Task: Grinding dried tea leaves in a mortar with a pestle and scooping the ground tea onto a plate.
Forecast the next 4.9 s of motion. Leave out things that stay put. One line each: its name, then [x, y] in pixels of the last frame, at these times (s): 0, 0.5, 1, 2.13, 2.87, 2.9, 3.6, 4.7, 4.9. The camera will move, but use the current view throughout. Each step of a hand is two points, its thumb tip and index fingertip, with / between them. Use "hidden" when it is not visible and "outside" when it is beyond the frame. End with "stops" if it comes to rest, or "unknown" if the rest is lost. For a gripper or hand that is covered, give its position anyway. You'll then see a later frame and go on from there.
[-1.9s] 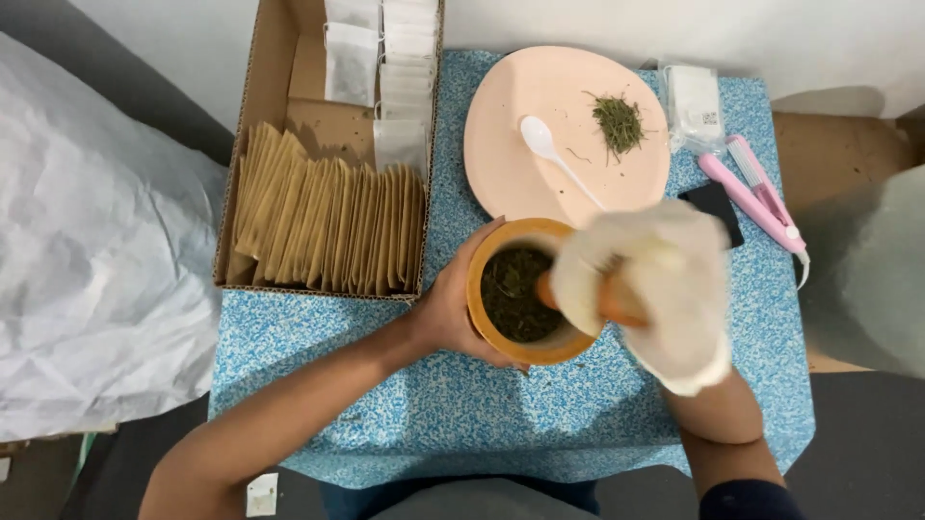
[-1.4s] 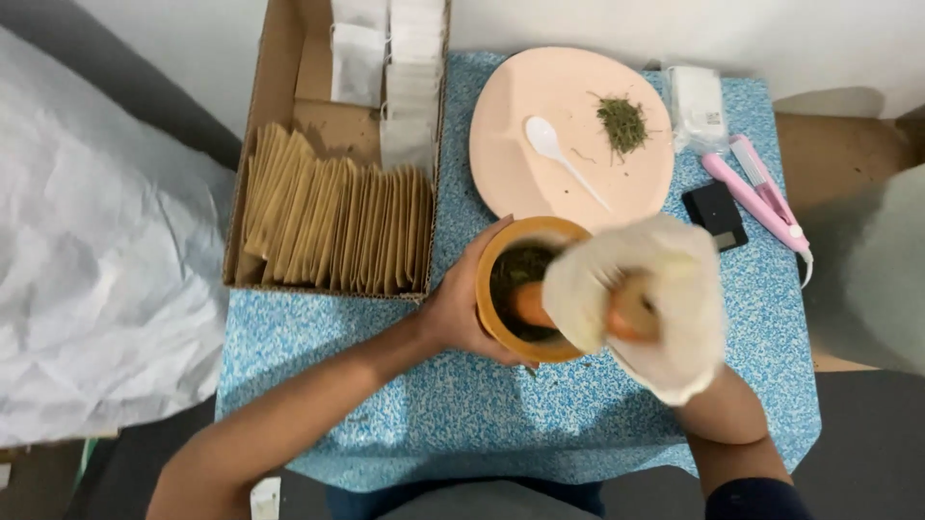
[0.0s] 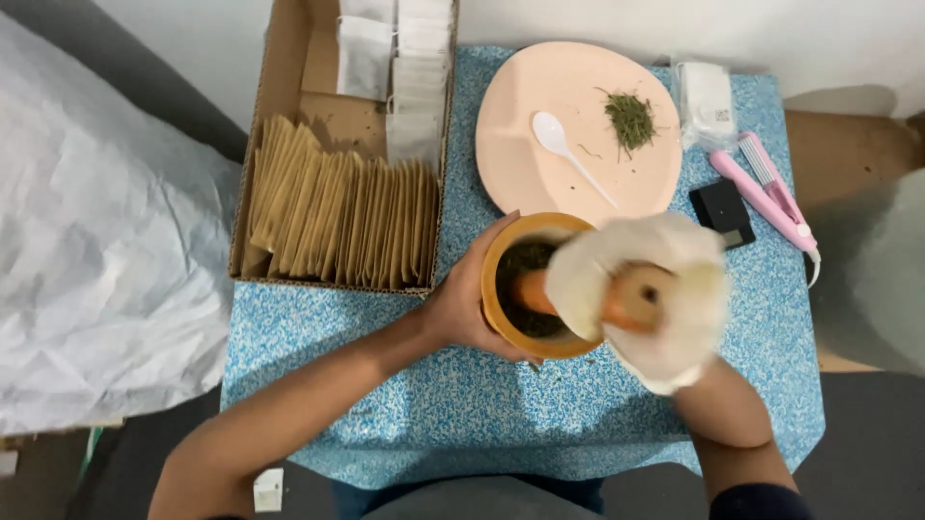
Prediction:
wooden pestle: [590, 295] [579, 281] [585, 285] [576, 287] [600, 274] [608, 279] [586, 304] [625, 282] [626, 282]
right hand: [614, 288]/[590, 321] [674, 281]/[604, 311] [632, 294]/[601, 333] [620, 289]/[574, 232] [616, 242]/[595, 302] [618, 255]/[604, 308] [618, 280]/[580, 339] [618, 276]/[635, 279] [673, 262]/[629, 271]

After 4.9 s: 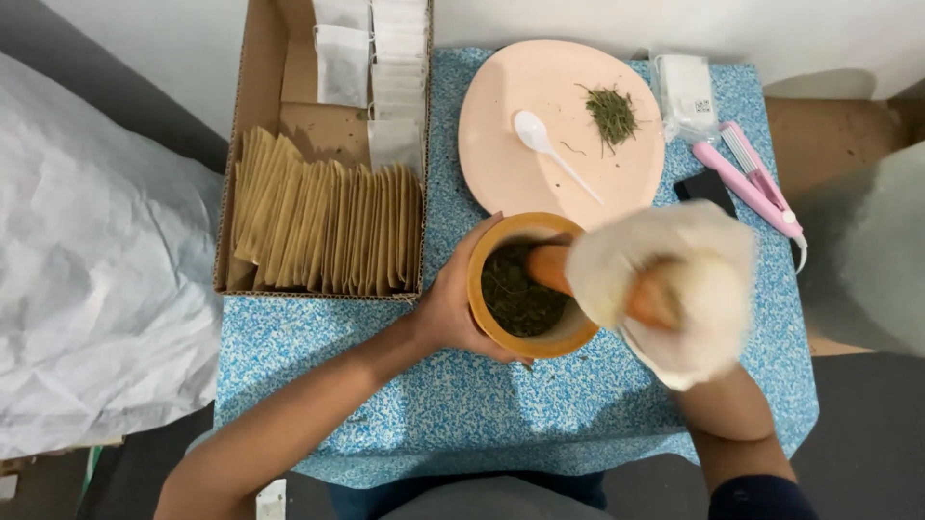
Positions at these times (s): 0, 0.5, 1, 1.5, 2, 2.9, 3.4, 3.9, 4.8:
wooden pestle: [603, 280] [571, 276] [584, 272] [577, 294] [553, 299] [574, 288] [566, 280] [571, 274] [593, 285]
right hand: [647, 259]/[607, 269] [619, 248]/[560, 299] [624, 282]/[599, 319] [595, 264]/[584, 319] [593, 294]/[565, 342] [601, 294]/[567, 315] [586, 261]/[569, 235] [574, 240]/[564, 225] [673, 276]/[666, 297]

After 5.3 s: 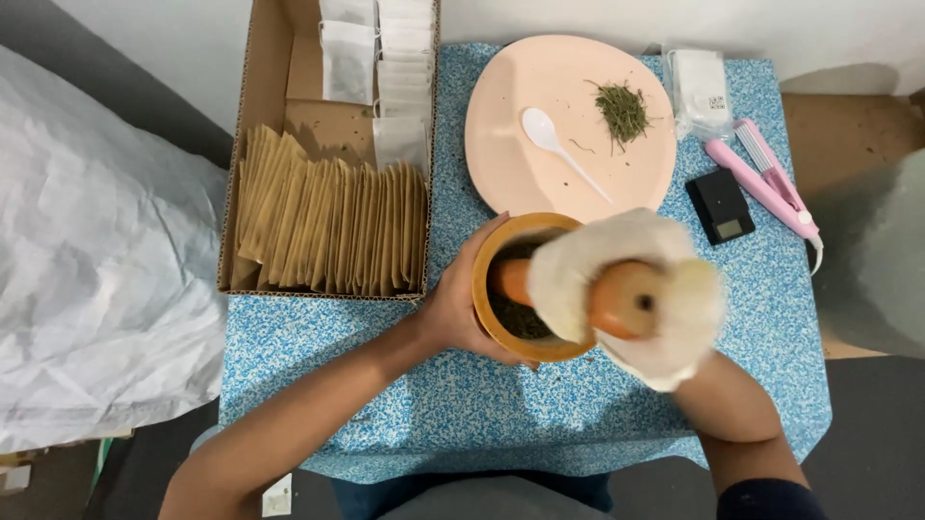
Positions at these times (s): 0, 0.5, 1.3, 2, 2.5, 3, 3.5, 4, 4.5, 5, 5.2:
wooden pestle: [575, 290] [591, 282] [591, 235] [696, 325] [737, 447] [495, 445] [347, 367] [330, 328] stops
left hand: [523, 363]/[499, 216] [523, 363]/[500, 215] [527, 363]/[504, 214] [526, 363]/[501, 217] [535, 410]/[464, 303] [444, 453]/[437, 413] [321, 377]/[291, 350] [314, 345]/[270, 337] [352, 378]/[312, 364] [590, 403]/[461, 311] [584, 385]/[462, 280]
right hand: [655, 309]/[588, 337] [664, 251]/[582, 322] [733, 93]/[650, 148] [754, 355]/[754, 291] [848, 478]/[806, 445] [557, 447]/[552, 423] [397, 374]/[405, 347] [410, 386]/[399, 358] [525, 419]/[507, 417] [627, 237]/[603, 234] [618, 219]/[604, 223]

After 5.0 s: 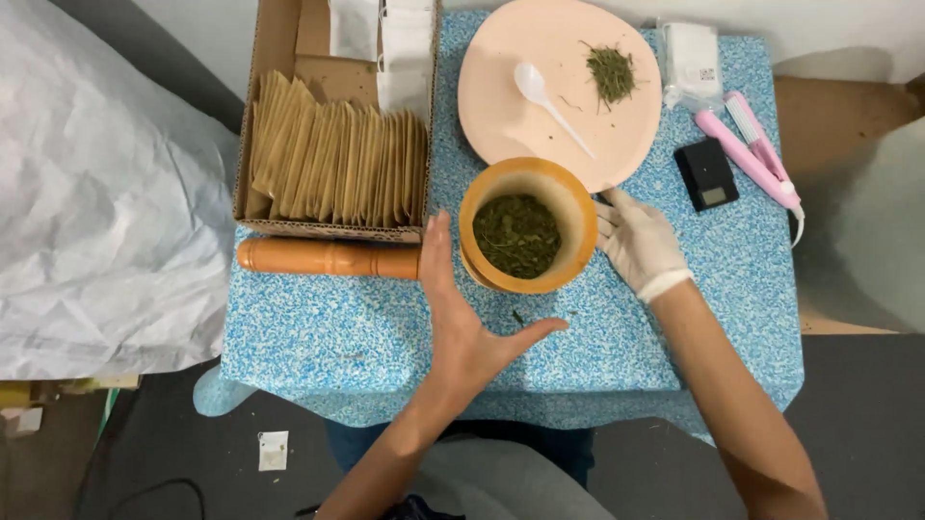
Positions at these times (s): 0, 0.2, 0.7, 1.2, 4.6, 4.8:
wooden mortar: [526, 227] [526, 228] [491, 287] [465, 307] [479, 302] [479, 302]
pale pink plate: [559, 95] [559, 96] [568, 162] [585, 203] stops
white plastic spoon: [549, 107] [549, 107] [549, 107] [549, 107] [574, 169] [577, 166]
left hand: [561, 324]/[444, 228] [556, 307]/[448, 210] [514, 345]/[436, 253] [474, 362]/[412, 267] unknown
right hand: [608, 190]/[588, 190] [604, 179]/[591, 185] [614, 240]/[606, 244] [670, 283]/[674, 332] [580, 177]/[577, 165] [582, 176]/[580, 163]

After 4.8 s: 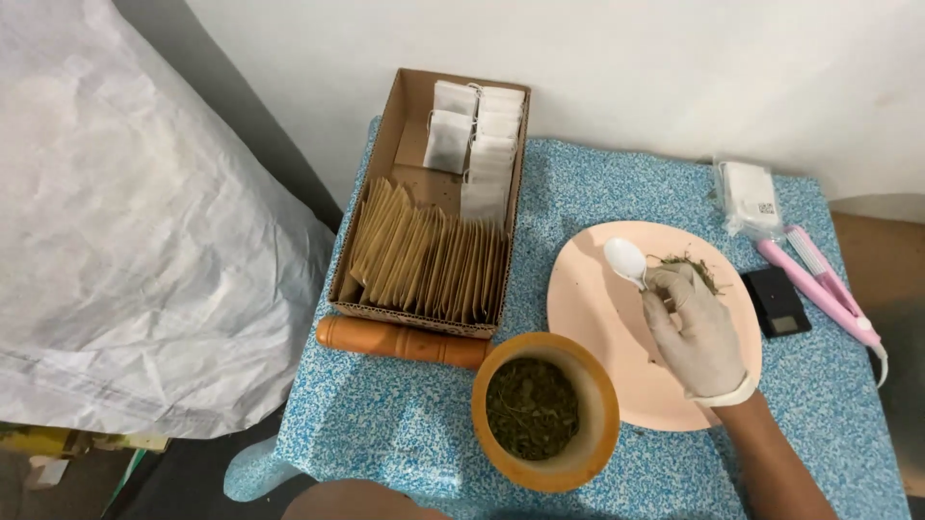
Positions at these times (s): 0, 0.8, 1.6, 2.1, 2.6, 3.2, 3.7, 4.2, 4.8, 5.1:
wooden mortar: [545, 410] [545, 410] [544, 420] [554, 437] [560, 430] [582, 397] [587, 383] [591, 375] [568, 416] [567, 422]
white plastic spoon: [643, 285] [647, 286] [665, 371] [569, 386] [589, 404] [603, 388] [609, 371] [620, 358] [642, 405] [631, 435]
right hand: [650, 295]/[649, 283] [655, 296]/[653, 288] [697, 391]/[674, 358] [631, 407]/[588, 377] [674, 425]/[602, 395] [623, 394]/[623, 389] [624, 370]/[641, 387] [644, 352]/[633, 356] [693, 454]/[702, 412] [644, 427]/[657, 446]

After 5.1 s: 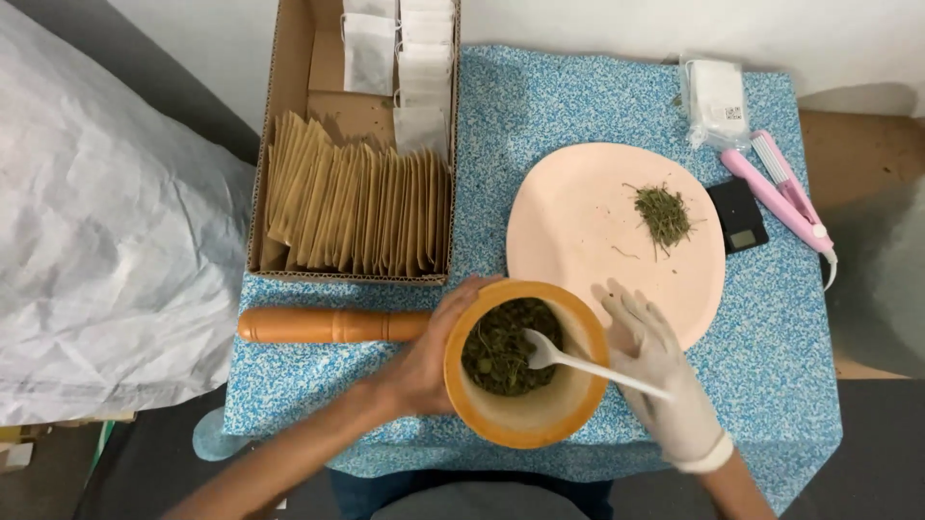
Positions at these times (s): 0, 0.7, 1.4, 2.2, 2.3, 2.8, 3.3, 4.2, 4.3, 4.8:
wooden mortar: [525, 363] [574, 336] [558, 291] [535, 252] [535, 251] [534, 251] [533, 252] [534, 253] [535, 253] [552, 283]
pale pink plate: [616, 250] [592, 169] [602, 174] [602, 149] stops
white plastic spoon: [590, 367] [590, 367] [590, 367] [570, 227] [573, 227] [571, 239] [554, 234] [553, 251] [551, 250] [556, 297]
left hand: [502, 413]/[495, 285] [542, 392]/[552, 266] [540, 359]/[518, 236] [538, 313]/[470, 209] [539, 314]/[471, 207] [536, 318]/[469, 209] [533, 315]/[472, 210] [535, 317]/[469, 212] [535, 318]/[469, 213] [541, 335]/[491, 232]
right hand: [602, 358]/[615, 375] [582, 279]/[573, 246] [599, 277]/[591, 246] [603, 212]/[584, 212] [609, 207]/[587, 211] [615, 216]/[594, 225] [593, 238]/[575, 221] [573, 300]/[577, 285] [576, 300]/[570, 284] [560, 374]/[567, 346]

